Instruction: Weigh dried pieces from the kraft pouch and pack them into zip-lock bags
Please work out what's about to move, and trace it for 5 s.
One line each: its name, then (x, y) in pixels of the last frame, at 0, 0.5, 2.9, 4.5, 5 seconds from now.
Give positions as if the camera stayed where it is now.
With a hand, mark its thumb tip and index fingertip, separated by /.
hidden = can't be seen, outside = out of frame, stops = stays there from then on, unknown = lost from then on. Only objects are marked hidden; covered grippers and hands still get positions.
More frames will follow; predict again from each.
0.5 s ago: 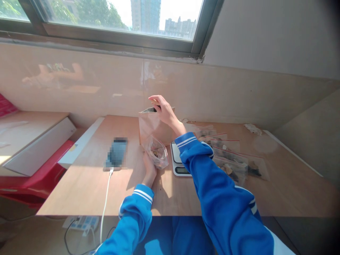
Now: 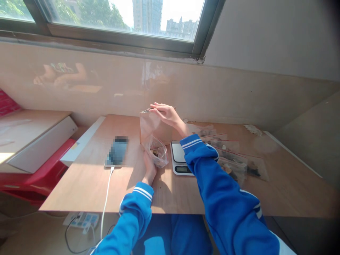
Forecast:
right hand: (154, 110)/(149, 112) (153, 154)/(155, 157) (166, 105)/(160, 101) (155, 159)/(155, 160) unknown

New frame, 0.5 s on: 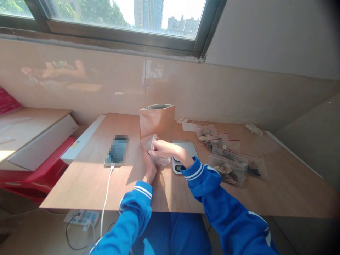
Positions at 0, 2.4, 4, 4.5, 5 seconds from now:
right hand: (154, 153)/(155, 155) (167, 104)/(160, 100) (156, 158)/(155, 159) unknown

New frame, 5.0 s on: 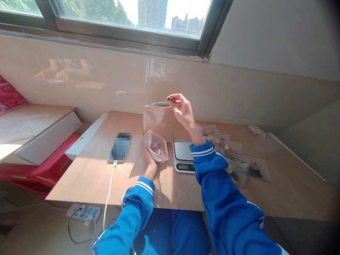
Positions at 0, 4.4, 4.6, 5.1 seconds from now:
right hand: (169, 104)/(167, 102) (167, 104)/(167, 113) (167, 104)/(172, 116) (177, 99)/(169, 104)

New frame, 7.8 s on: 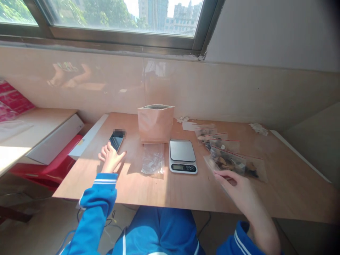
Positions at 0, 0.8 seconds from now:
left hand: (126, 151)/(113, 143) (165, 165)/(169, 168)

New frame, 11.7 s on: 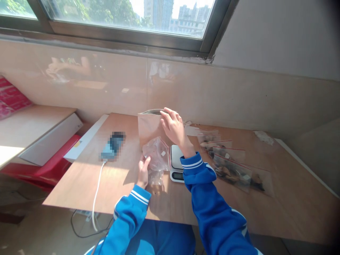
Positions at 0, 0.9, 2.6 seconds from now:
clear zip-lock bag: hidden (163, 171) (152, 167)
clear zip-lock bag of dried pieces: (233, 174) (233, 174) (221, 187)
right hand: (164, 120)/(160, 113) (175, 159)/(171, 159) (221, 184)/(223, 188)

